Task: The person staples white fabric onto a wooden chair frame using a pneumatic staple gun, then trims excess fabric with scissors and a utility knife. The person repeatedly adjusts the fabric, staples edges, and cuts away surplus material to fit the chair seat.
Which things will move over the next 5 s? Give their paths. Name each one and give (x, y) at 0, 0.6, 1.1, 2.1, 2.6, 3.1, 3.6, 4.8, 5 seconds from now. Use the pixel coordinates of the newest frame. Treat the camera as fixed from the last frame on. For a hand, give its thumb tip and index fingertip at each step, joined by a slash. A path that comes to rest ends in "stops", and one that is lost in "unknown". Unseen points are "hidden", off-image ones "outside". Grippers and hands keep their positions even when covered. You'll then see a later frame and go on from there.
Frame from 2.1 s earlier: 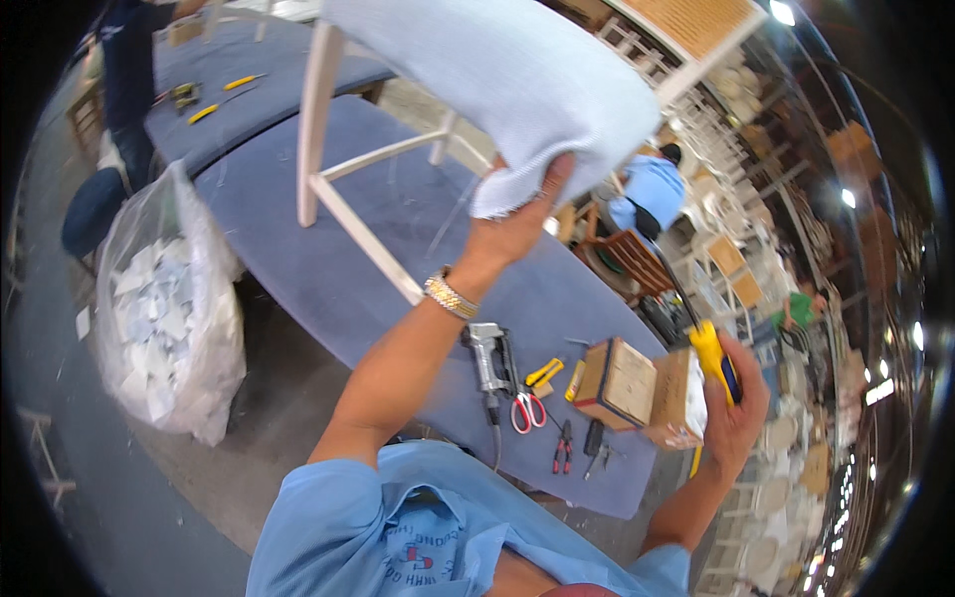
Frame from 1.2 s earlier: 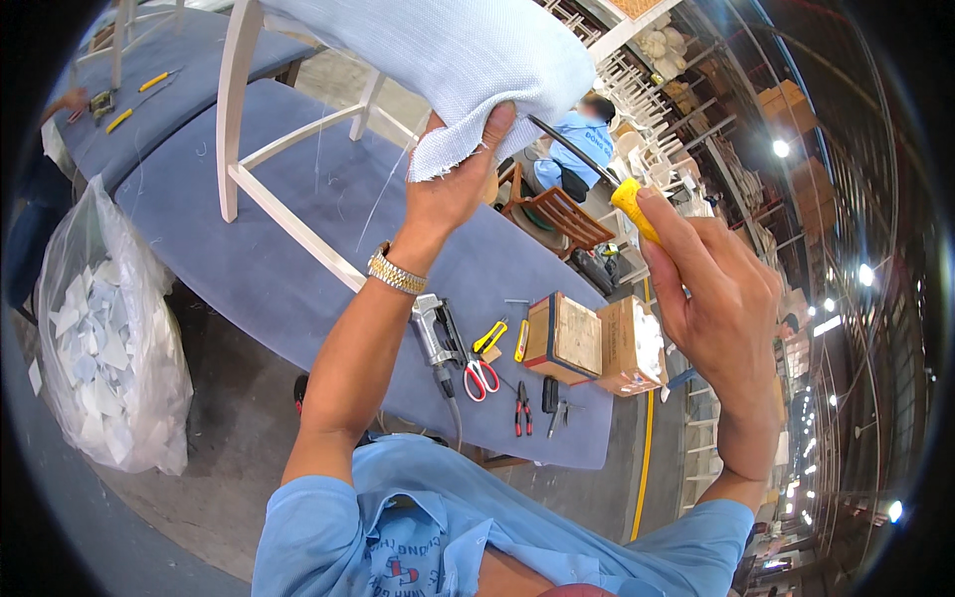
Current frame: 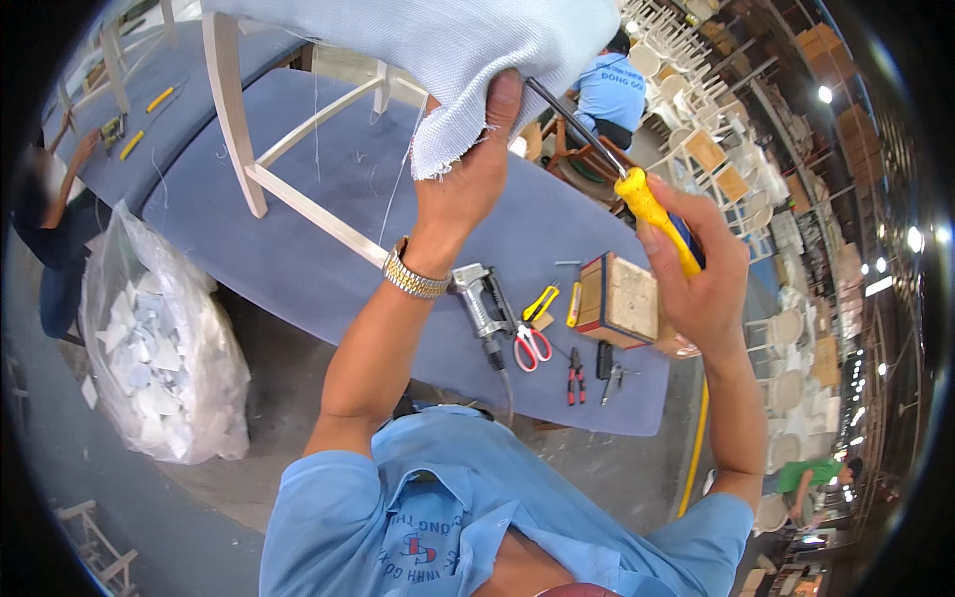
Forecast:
yellow and blue screwdriver: (633, 188) (599, 185) (602, 174) (559, 169) (541, 138) (409, 366) (516, 314) (512, 284) (511, 275)
red and black pliers: (576, 375) (576, 375) (576, 375) (576, 375) (576, 375) (576, 375) (576, 375) (579, 202) (556, 182)
left hand: (519, 84)/(498, 76) (487, 70)/(463, 48) (483, 82)/(482, 66) (442, 77)/(429, 67) (447, 70)/(442, 75) (440, 68)/(429, 70) (477, 49)/(447, 43) (522, 85)/(516, 81) (521, 91)/(519, 89)
right hand: (649, 229)/(653, 187) (634, 240)/(652, 183) (642, 226)/(656, 170) (646, 176)/(604, 205) (618, 147)/(580, 156) (427, 368)/(427, 359) (520, 333)/(529, 329) (579, 242)/(539, 257) (580, 213)/(540, 250)

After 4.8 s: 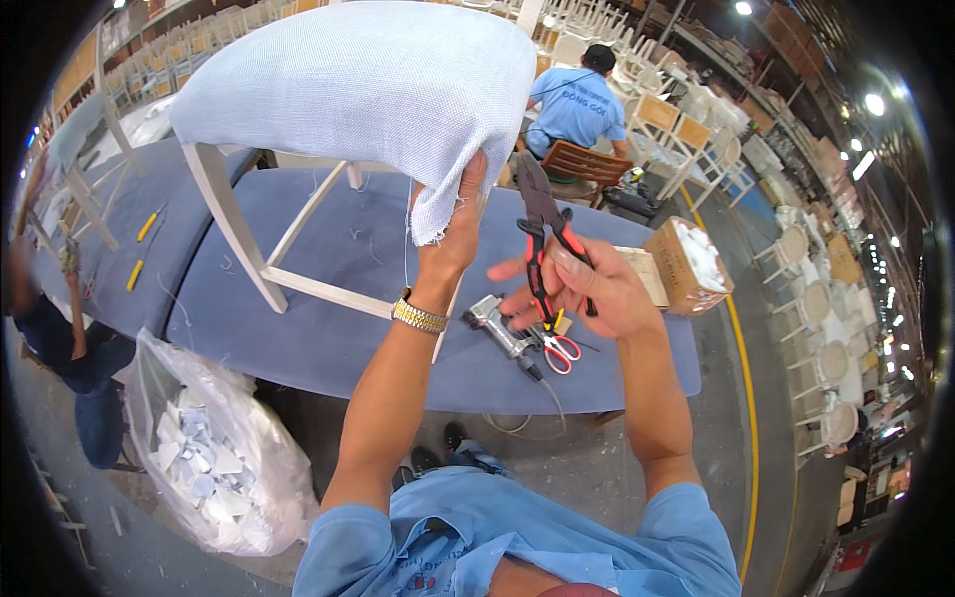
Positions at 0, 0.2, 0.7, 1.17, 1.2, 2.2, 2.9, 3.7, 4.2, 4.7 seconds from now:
red and black pliers: (548, 228) (528, 220) (541, 207) (545, 203) (543, 201) (556, 225) (528, 207) (546, 190) (540, 210) (536, 204)
left hand: (479, 152)/(471, 144) (480, 157)/(476, 150) (484, 158)/(471, 148) (480, 159)/(471, 149) (480, 159)/(471, 149) (491, 170)/(479, 156) (483, 166)/(475, 149) stops
right hand: (558, 257)/(534, 276) (551, 236)/(533, 271) (568, 210)/(567, 248) (557, 208)/(541, 224) (551, 213)/(536, 225) (588, 228)/(549, 211) (551, 214)/(542, 242) (540, 216)/(549, 214) (539, 225)/(517, 228) (539, 212)/(520, 229)

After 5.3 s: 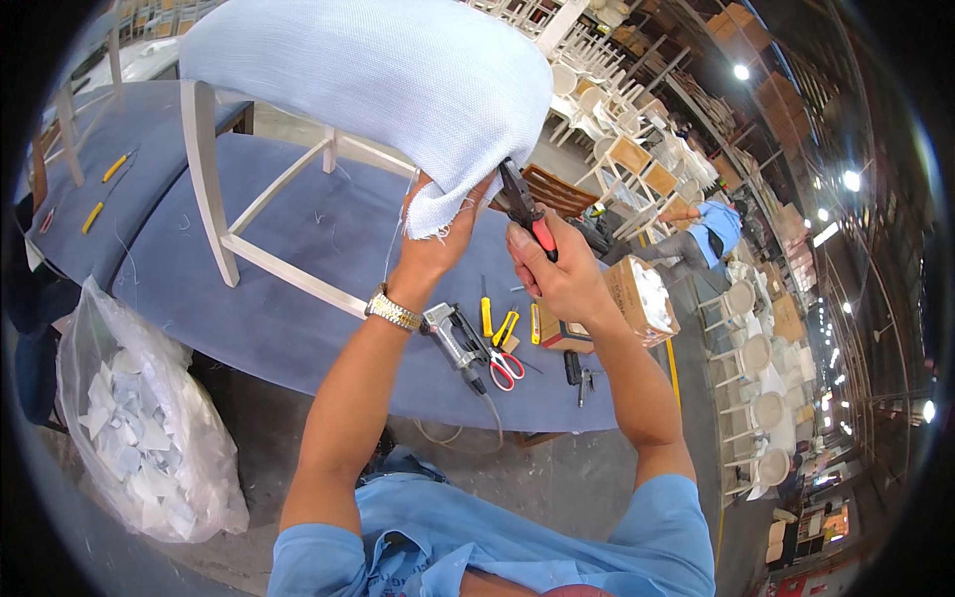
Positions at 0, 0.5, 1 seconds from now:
red and black pliers: (527, 213) (521, 272) (431, 434)
left hand: (487, 170)/(476, 157) (486, 171)/(476, 156) (479, 152)/(470, 122)
right hand: (511, 234)/(518, 244) (511, 280)/(513, 261) (436, 448)/(427, 436)

